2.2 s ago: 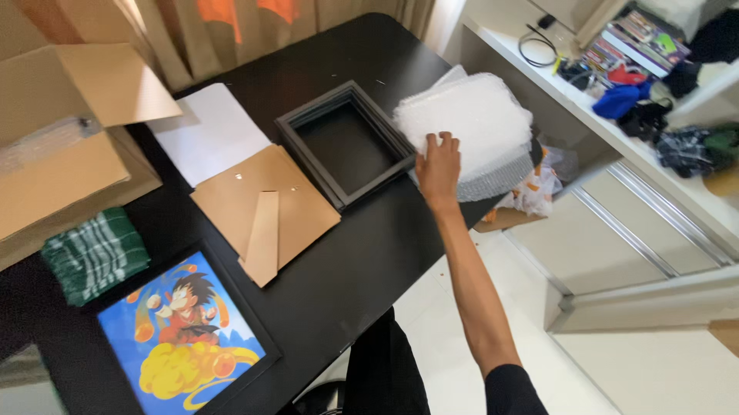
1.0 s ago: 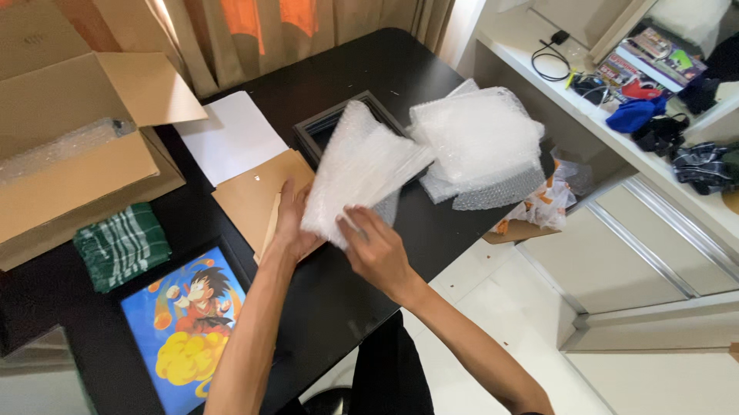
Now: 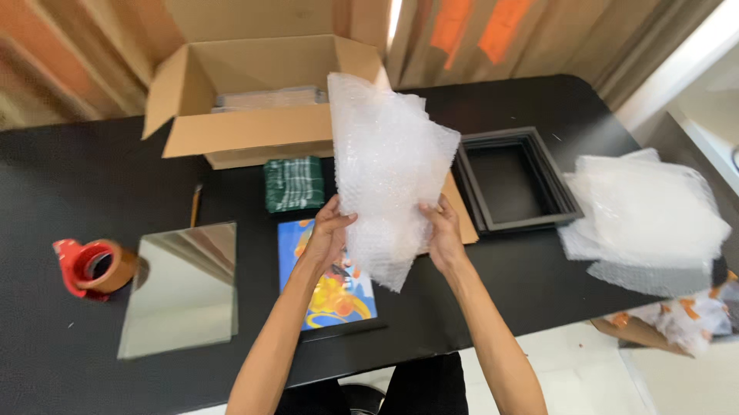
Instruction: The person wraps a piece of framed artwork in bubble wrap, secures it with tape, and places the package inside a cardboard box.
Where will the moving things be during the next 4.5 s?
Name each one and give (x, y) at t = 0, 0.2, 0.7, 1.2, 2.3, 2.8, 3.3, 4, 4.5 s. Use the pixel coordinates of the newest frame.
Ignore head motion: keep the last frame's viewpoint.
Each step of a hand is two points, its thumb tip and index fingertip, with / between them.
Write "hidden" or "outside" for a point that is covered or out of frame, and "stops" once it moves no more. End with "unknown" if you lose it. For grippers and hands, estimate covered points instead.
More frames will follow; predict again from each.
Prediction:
bubble wrap sheet: (388, 175) (367, 175) (313, 171) (277, 224) (327, 257) (317, 261) (289, 267) (302, 259) (314, 255)
left hand: (356, 216)/(352, 192) (312, 219)/(312, 202) (294, 225)/(282, 197) (260, 226)/(259, 215) (249, 240)/(244, 238) (219, 256)/(202, 241) (190, 263)/(187, 246) (273, 278)/(259, 261) (221, 264)/(217, 261)
right hand: (423, 201)/(424, 191) (401, 204)/(408, 188) (334, 216)/(343, 202) (331, 214)/(322, 215) (366, 206)/(373, 207) (311, 259)/(314, 251) (295, 273)/(304, 257) (394, 202)/(398, 203) (435, 187)/(437, 182)

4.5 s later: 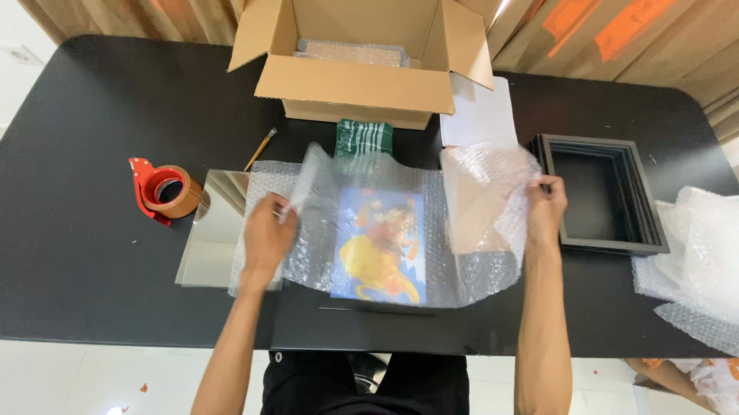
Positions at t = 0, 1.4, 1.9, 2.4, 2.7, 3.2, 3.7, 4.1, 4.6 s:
framed cartoon artwork: (379, 246) (379, 246) (380, 247) (381, 253) (380, 253) (375, 267) (381, 303) (384, 322) (385, 360)
left hand: (297, 217)/(293, 213) (330, 283)/(330, 265) (331, 270)/(318, 260) (321, 262)/(317, 262) (320, 259)/(326, 271) (320, 286)/(318, 282) (323, 316)/(339, 319) (320, 343)/(330, 341) (315, 380)/(335, 368)
right hand: (528, 186)/(532, 181) (422, 289)/(419, 270) (428, 281)/(439, 269) (444, 284)/(455, 284) (444, 276)/(437, 280) (435, 287)/(434, 293) (432, 283)/(440, 272) (449, 286)/(425, 291) (469, 307)/(430, 315)

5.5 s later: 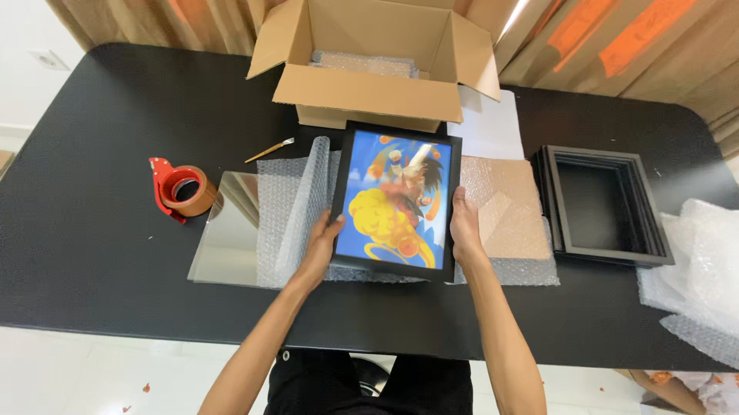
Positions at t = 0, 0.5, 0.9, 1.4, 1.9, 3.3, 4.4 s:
bubble wrap sheet: (390, 221) (390, 221) (390, 221) (390, 221) (390, 221) (394, 219) (409, 215)
framed cartoon artwork: (395, 201) (381, 208) (387, 216) stops
left hand: (345, 210)/(339, 209) (336, 191)/(344, 201) (334, 205)/(341, 213) (337, 206)/(337, 214) (337, 207)/(332, 207) (274, 212)/(261, 210) (361, 173)/(352, 160)
right hand: (455, 183)/(436, 201) (443, 198)/(428, 214) (443, 203)/(431, 224) (433, 196)/(431, 201) (435, 207)/(436, 205) (503, 227)/(511, 223) (512, 225)/(538, 226)

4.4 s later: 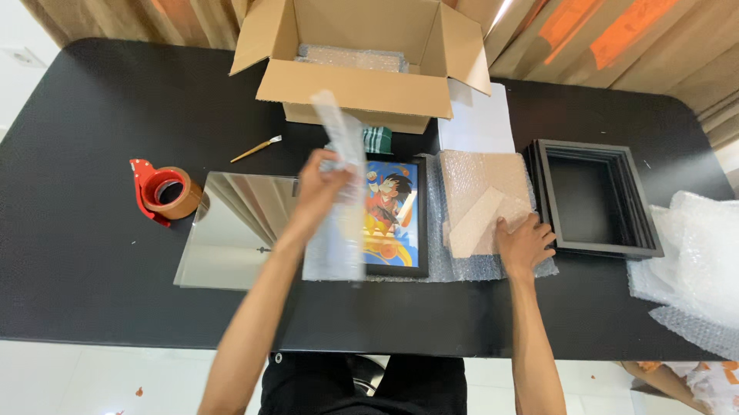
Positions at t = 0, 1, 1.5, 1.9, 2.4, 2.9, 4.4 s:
bubble wrap sheet: (398, 213) (414, 215) (412, 213) (413, 213) (413, 213) (415, 215) (427, 218)
left hand: (349, 171)/(340, 158) (374, 218)/(388, 210) (367, 231)/(369, 216) (383, 238)/(387, 219) (390, 240)/(392, 219) (414, 249)/(427, 232) (439, 237)/(442, 219)
right hand: (504, 220)/(530, 221) (433, 225)/(439, 220) (436, 224)/(440, 214) (422, 221)/(426, 208) (432, 218)/(445, 201) (433, 223)/(431, 213) (542, 258)/(552, 247)

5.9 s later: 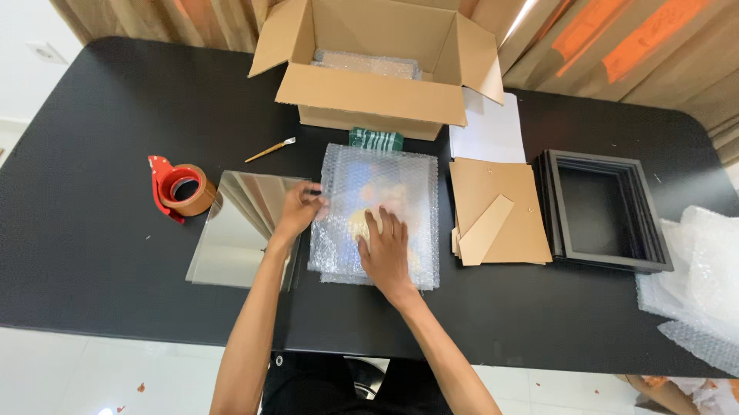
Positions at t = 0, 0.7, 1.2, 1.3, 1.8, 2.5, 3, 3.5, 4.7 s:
bubble wrap sheet: (376, 217) (374, 218) (374, 216) (374, 217) (378, 216) (379, 218) (386, 213) (395, 208) (390, 223)
framed cartoon artwork: (379, 217) (379, 217) (379, 217) (379, 217) (379, 217) (378, 219) (386, 215) (394, 211) (387, 224)
left hand: (325, 199)/(324, 189) (322, 209)/(320, 201) (318, 215)/(315, 205) (318, 219)/(313, 208) (347, 216)/(344, 195) (342, 197)/(333, 196) (355, 195)/(342, 192) (372, 193)/(357, 187) (342, 204)/(342, 204)
right hand: (361, 237)/(363, 219) (356, 261)/(362, 232) (367, 274)/(361, 264) (364, 276)/(359, 264) (404, 231)/(414, 212) (415, 233)/(425, 215) (360, 254)/(376, 226) (356, 242)/(378, 216) (432, 251)/(454, 201)

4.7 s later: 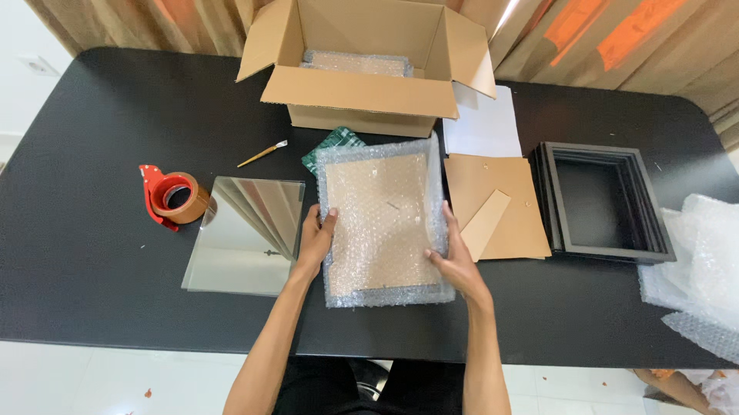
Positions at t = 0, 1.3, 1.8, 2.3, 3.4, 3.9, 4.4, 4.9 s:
bubble wrap sheet: (382, 222) (374, 221) (372, 221) (379, 220) (377, 219) (363, 224) (355, 228) (355, 228)
left hand: (333, 205)/(334, 205) (419, 236)/(423, 213) (420, 201)/(433, 184) (415, 186)/(416, 167) (406, 196)/(413, 183) (247, 208)/(254, 195) (180, 224)/(167, 209) (172, 227)/(154, 214)
right hand: (425, 250)/(445, 198) (428, 226)/(420, 210) (412, 248)/(408, 220) (413, 269)/(410, 248) (410, 241)/(409, 225) (331, 233)/(326, 224) (259, 255)/(253, 250) (265, 250)/(259, 248)

